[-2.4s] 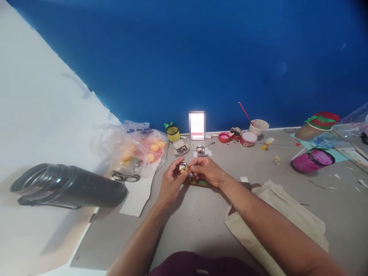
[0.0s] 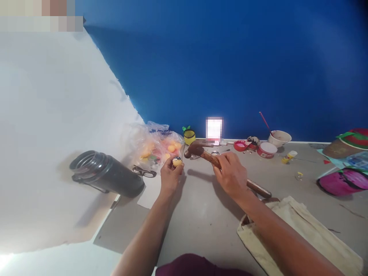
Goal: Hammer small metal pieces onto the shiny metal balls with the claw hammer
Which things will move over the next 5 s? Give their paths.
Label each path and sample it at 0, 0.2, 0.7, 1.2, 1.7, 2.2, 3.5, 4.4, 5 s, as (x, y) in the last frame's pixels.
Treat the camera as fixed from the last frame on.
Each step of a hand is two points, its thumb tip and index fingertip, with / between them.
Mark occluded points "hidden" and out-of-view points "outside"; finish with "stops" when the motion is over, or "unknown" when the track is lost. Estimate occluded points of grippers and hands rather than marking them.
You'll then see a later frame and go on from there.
shiny metal ball with yellow base: (177, 162) (181, 165) (180, 162) (178, 161) (184, 165) (191, 170) (199, 172) (203, 173) (202, 172)
claw hammer with wooden handle: (221, 165) (220, 168) (219, 165) (219, 186) (221, 184) stops
left hand: (183, 165)/(179, 156) (188, 166)/(186, 160) (185, 165)/(182, 156) (176, 160)/(178, 153) (181, 160)/(185, 159) (191, 165)/(192, 164) (195, 166)/(200, 165) (202, 170)/(207, 167) (204, 171)/(205, 165)
right hand: (216, 165)/(214, 161) (213, 164)/(210, 163) (213, 165)/(211, 161) (205, 184)/(202, 179) (202, 184)/(203, 179) (199, 182)/(203, 178) (202, 167)/(193, 170) (206, 167)/(204, 180) (206, 166)/(202, 180)

